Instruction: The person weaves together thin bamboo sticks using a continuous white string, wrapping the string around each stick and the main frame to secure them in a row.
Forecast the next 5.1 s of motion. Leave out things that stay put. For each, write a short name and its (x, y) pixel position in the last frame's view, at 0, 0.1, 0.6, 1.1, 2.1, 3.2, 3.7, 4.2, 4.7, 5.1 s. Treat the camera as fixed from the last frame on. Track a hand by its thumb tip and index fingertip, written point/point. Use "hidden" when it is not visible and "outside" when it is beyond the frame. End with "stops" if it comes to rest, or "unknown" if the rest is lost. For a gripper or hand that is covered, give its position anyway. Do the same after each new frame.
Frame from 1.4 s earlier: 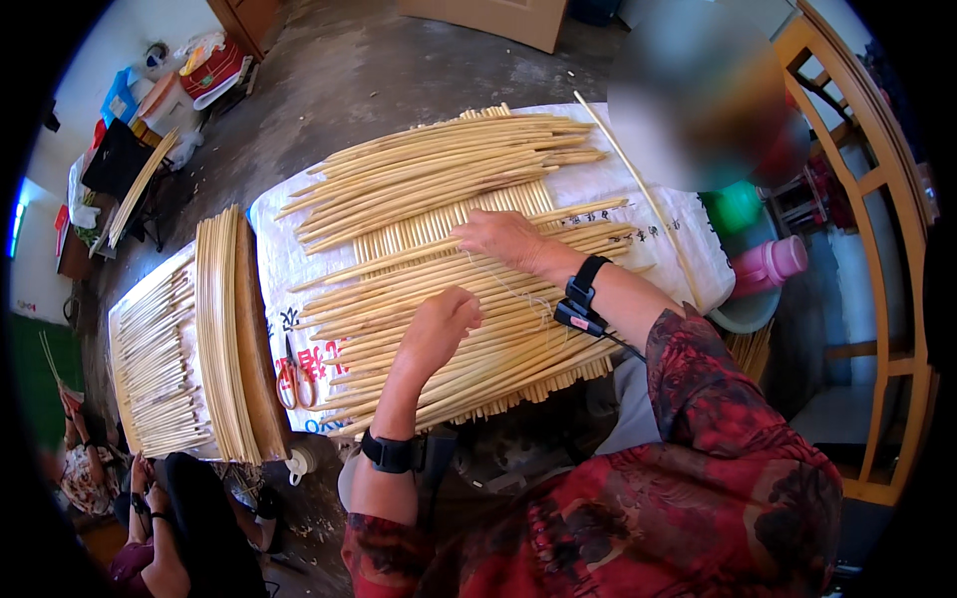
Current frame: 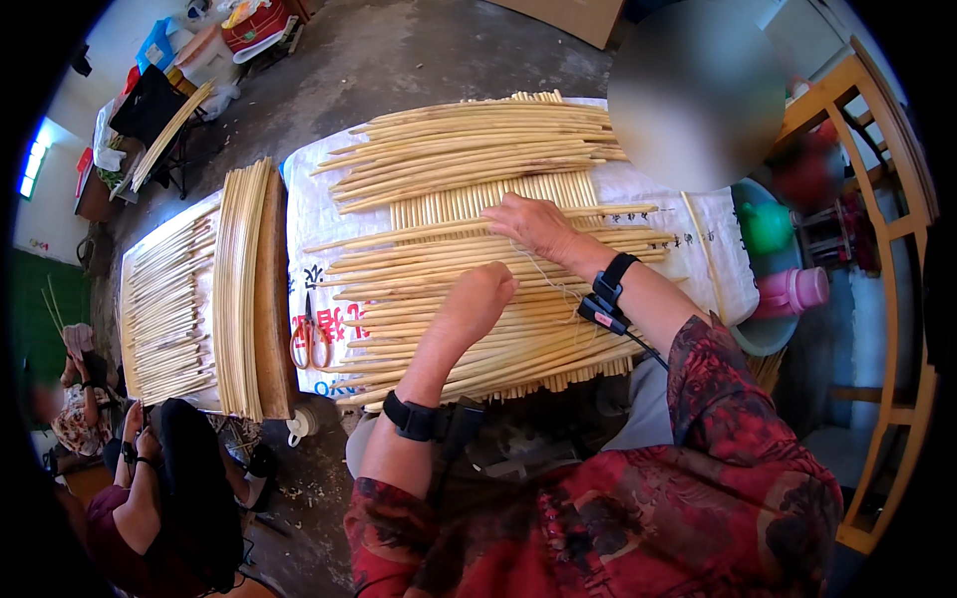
long thin bamboo stick: hidden hidden hidden hidden (546, 279) (564, 234) (525, 223) (533, 222) (531, 214) (510, 219)
white string: (550, 281) (550, 281) (550, 287) (544, 271) (571, 301) stops
left hand: (513, 282)/(505, 281) (510, 280)/(502, 280) (505, 275)/(497, 275) (500, 260)/(494, 257) (525, 289)/(527, 304) (527, 250)/(522, 242) (442, 218)/(467, 216) (426, 225)/(446, 221) (402, 226)/(421, 224) (413, 227)/(432, 225)
right hand: (493, 230)/(487, 216) (494, 229)/(487, 215) (495, 231)/(493, 221) (498, 228)/(493, 214) (535, 307)/(533, 286) (631, 196)/(608, 207) (628, 197)/(608, 203) (632, 200)/(612, 201) (640, 189)/(619, 191) (630, 187)/(617, 190)

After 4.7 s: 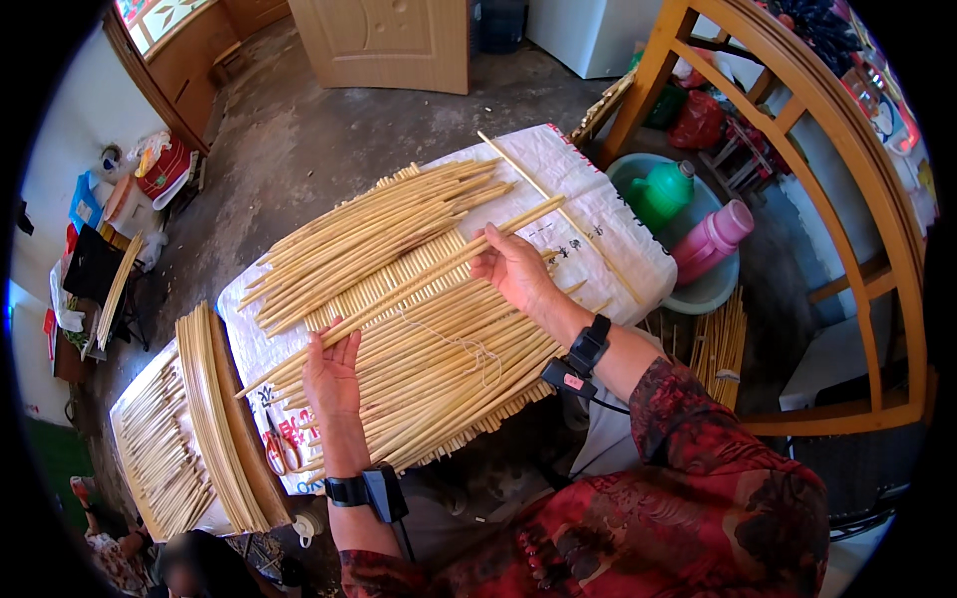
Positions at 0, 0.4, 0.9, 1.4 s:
long thin bamboo stick: (407, 290) (393, 300) (383, 306) (392, 301)
left hand: (310, 336)/(326, 330) (318, 335)/(334, 327) (316, 333)/(330, 323) (355, 316)/(362, 311)

